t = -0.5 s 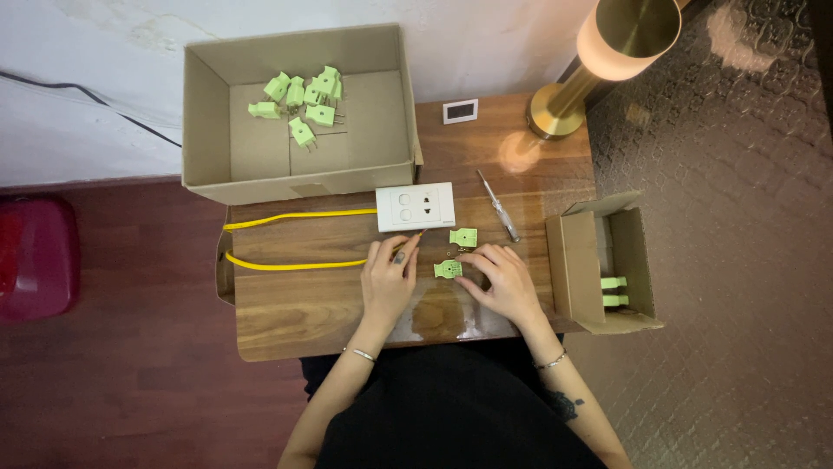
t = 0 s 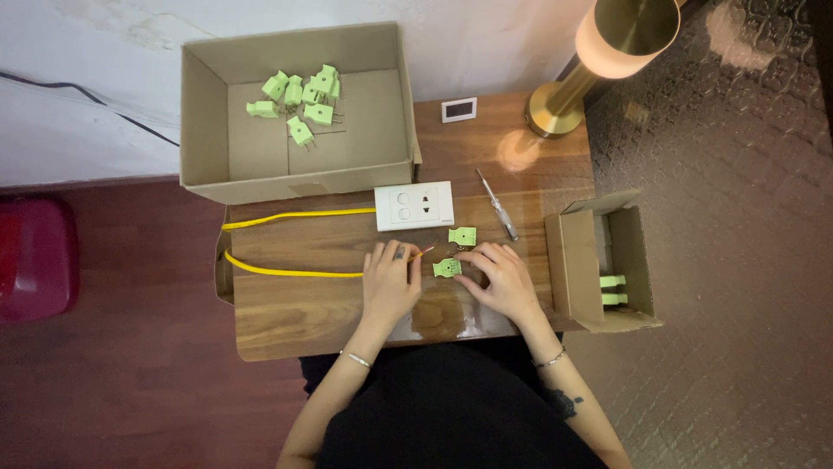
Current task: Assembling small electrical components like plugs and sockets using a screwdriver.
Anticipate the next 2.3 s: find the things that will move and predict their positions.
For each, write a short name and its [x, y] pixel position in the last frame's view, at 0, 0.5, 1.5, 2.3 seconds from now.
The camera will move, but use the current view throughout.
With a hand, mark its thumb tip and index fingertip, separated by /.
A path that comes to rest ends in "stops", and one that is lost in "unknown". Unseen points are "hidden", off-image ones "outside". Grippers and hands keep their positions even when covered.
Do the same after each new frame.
left hand: [418, 258]/[416, 258] [429, 274]/[432, 274] stops
right hand: [457, 278]/[458, 260] [457, 277]/[458, 260] [456, 276]/[458, 260] [471, 262]/[469, 257]

